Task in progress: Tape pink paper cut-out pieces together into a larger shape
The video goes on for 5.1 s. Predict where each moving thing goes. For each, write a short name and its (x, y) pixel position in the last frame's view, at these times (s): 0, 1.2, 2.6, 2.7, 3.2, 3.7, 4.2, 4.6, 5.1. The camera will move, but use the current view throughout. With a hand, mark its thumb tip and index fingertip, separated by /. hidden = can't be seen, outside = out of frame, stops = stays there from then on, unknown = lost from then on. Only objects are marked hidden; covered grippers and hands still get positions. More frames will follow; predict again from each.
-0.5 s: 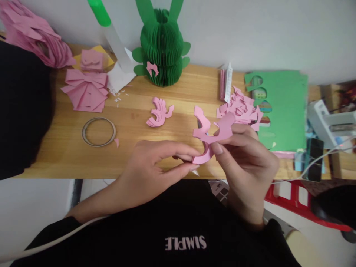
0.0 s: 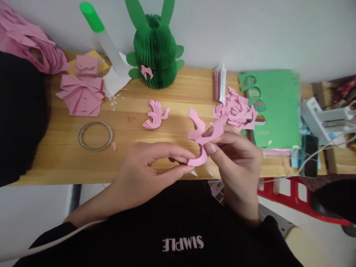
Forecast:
curved pink paper cut-out pieces: (201, 136) (202, 136) (209, 134) (209, 134) (212, 133) (208, 138) stops
left hand: (188, 164)/(196, 162) (197, 168)/(201, 158) (198, 156)/(206, 163) (198, 156)/(208, 165) (201, 159)/(207, 161) (201, 148)/(207, 140) (195, 144)/(205, 140) (197, 146)/(206, 138) (199, 146)/(209, 141)
right hand: (203, 147)/(207, 140) (205, 146)/(205, 143) (208, 146)/(211, 141) (209, 146)/(212, 142) (210, 145)/(214, 143) (205, 149)/(208, 147) (209, 144)/(216, 144) (208, 143)/(213, 144) (209, 142)/(212, 142)

